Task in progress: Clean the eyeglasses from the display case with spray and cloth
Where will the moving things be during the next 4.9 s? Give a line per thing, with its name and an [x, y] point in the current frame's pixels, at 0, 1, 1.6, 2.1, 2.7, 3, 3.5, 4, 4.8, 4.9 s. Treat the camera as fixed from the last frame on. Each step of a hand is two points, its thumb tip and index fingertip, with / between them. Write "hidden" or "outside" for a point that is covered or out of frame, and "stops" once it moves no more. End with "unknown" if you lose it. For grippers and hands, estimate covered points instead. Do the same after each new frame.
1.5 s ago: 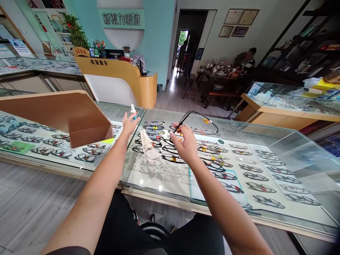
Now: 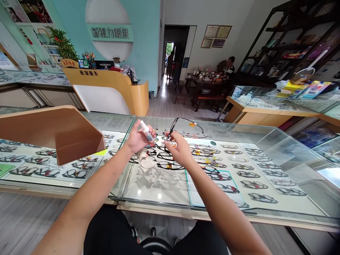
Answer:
black-framed eyeglasses: [174, 129] [165, 138] [171, 133] stops
small white spray bottle: [146, 131] [153, 136] [156, 136] [120, 122] [117, 125] stops
cream cleaning cloth: [146, 159] [146, 159] [146, 159] [146, 159] [146, 159] [146, 159] [141, 158] [144, 145] [148, 145] [149, 144]
left hand: [140, 116]/[149, 133] [155, 129]/[155, 138] [159, 134]/[156, 143] [125, 125]/[123, 122] [124, 126]/[116, 120] [135, 124]/[134, 126] [141, 145]/[133, 143] [142, 133]/[145, 130] [151, 130]/[149, 131] [151, 130]/[149, 132]
right hand: [165, 141]/[164, 136] [162, 144]/[156, 146] [169, 137]/[163, 135] [172, 135]/[165, 133] [172, 134]/[165, 133] [174, 134]/[167, 132] [173, 134]/[166, 133] stops

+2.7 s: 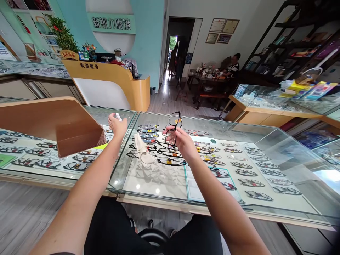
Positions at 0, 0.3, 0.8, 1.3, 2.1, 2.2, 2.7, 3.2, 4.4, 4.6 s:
black-framed eyeglasses: [174, 128] [175, 128] [175, 129] [175, 128] [173, 129] [173, 129] [173, 130] [171, 131] [169, 134] [167, 135]
cream cleaning cloth: [143, 150] [143, 150] [143, 152] [147, 138] [150, 139] [151, 137] [155, 139] [155, 143] [154, 146] [155, 149]
left hand: [125, 121]/[116, 115] [136, 119]/[135, 121] [142, 140]/[134, 138] [143, 128]/[146, 125] [152, 125]/[150, 126] [153, 125]/[150, 127] [155, 121]/[155, 129] [158, 124]/[151, 127] [163, 130]/[153, 132] [164, 130]/[154, 133]
right hand: [174, 130]/[167, 129] [175, 130]/[168, 128] [174, 130]/[167, 129] [174, 130]/[167, 129] [173, 131]/[166, 130] [173, 131]/[166, 130] [173, 132]/[165, 131] [171, 134]/[163, 133] [171, 137]/[161, 137] [169, 140]/[161, 142]

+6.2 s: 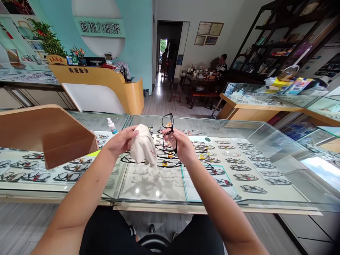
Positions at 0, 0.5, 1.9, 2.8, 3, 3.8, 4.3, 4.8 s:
black-framed eyeglasses: [170, 131] [166, 132] [164, 131] [163, 133] [163, 133] [164, 134] [164, 130] [174, 86]
cream cleaning cloth: [143, 145] [152, 145] [156, 150] [155, 151] [155, 151] [160, 149] [162, 150] [168, 123]
left hand: [140, 132]/[141, 135] [153, 136]/[148, 141] [166, 148]/[161, 145] [166, 145]/[161, 144] [163, 142]/[161, 146] [166, 151]/[163, 146] [169, 149]/[163, 142] [172, 93]/[169, 107]
right hand: [172, 132]/[164, 133] [166, 135]/[158, 135] [161, 136]/[157, 143] [163, 136]/[151, 139] [163, 136]/[151, 138] [165, 136]/[153, 138] [165, 133]/[152, 137] [174, 87]/[149, 95]

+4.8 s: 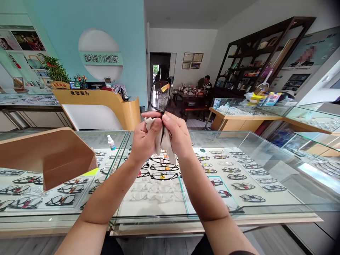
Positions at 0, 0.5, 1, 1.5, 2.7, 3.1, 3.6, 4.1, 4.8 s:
cream cleaning cloth: [160, 137] [164, 136] [162, 134] [159, 135] [158, 137] [158, 138] [159, 139] [161, 137] [155, 131]
left hand: [160, 117]/[160, 125] [162, 129]/[164, 136] [167, 128]/[164, 131] [159, 117]/[154, 131] [161, 117]/[157, 132] [165, 123]/[162, 134] [165, 121]/[157, 132] [164, 129]/[162, 132] [150, 112]/[158, 122]
right hand: [161, 113]/[144, 118] [165, 110]/[154, 116] [163, 111]/[151, 115] [161, 112]/[148, 116] [160, 113]/[147, 117] [160, 113]/[149, 119] [161, 111]/[147, 116] [165, 109]/[153, 115] [168, 107]/[157, 115]

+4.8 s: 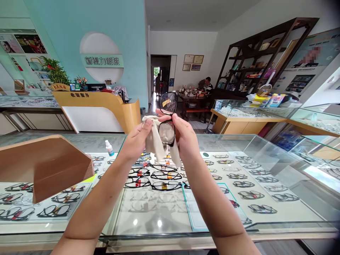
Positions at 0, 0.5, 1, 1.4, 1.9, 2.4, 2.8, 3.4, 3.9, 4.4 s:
black-framed eyeglasses: [168, 118] [158, 132] [160, 132] [155, 132] [155, 134] [156, 131] [155, 131] [160, 130] [156, 130] [153, 131]
cream cleaning cloth: [157, 138] [148, 131] [147, 133] [145, 133] [145, 137] [146, 131] [144, 133] [147, 132] [147, 134] [145, 135]
left hand: [152, 118]/[159, 128] [144, 112]/[150, 125] [155, 124]/[152, 124] [155, 123]/[149, 125] [147, 114]/[143, 130] [157, 124]/[149, 123] [156, 122]/[146, 123] [154, 126]/[150, 123] [147, 115]/[143, 127] [149, 115]/[145, 124]
right hand: [172, 112]/[160, 121] [155, 127]/[150, 143] [157, 127]/[155, 145] [153, 131]/[150, 148] [152, 134]/[150, 151] [153, 136]/[152, 147] [154, 136]/[151, 146] [160, 125]/[156, 143] [157, 126]/[154, 144] [151, 129]/[150, 145]

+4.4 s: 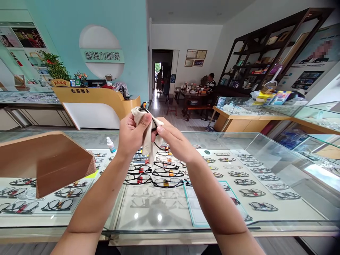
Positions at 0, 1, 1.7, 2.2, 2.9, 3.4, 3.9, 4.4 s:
black-framed eyeglasses: [156, 128] [161, 127] [175, 115] [170, 122] [174, 125] [175, 125] [175, 135] [161, 108]
cream cleaning cloth: [147, 132] [151, 130] [135, 121] [142, 121] [139, 145] [145, 149] [143, 145] [133, 138]
left hand: [152, 112]/[147, 121] [163, 125]/[153, 120] [123, 103]/[125, 106] [139, 109]/[142, 105] [144, 136]/[139, 139] [141, 128]/[145, 119] [167, 138]/[158, 116] [149, 117]/[129, 97]
right hand: [154, 126]/[152, 142] [161, 123]/[160, 141] [180, 109]/[168, 127] [171, 116]/[164, 135] [175, 119]/[172, 139] [176, 119]/[173, 139] [173, 127]/[175, 150] [187, 122]/[191, 97]

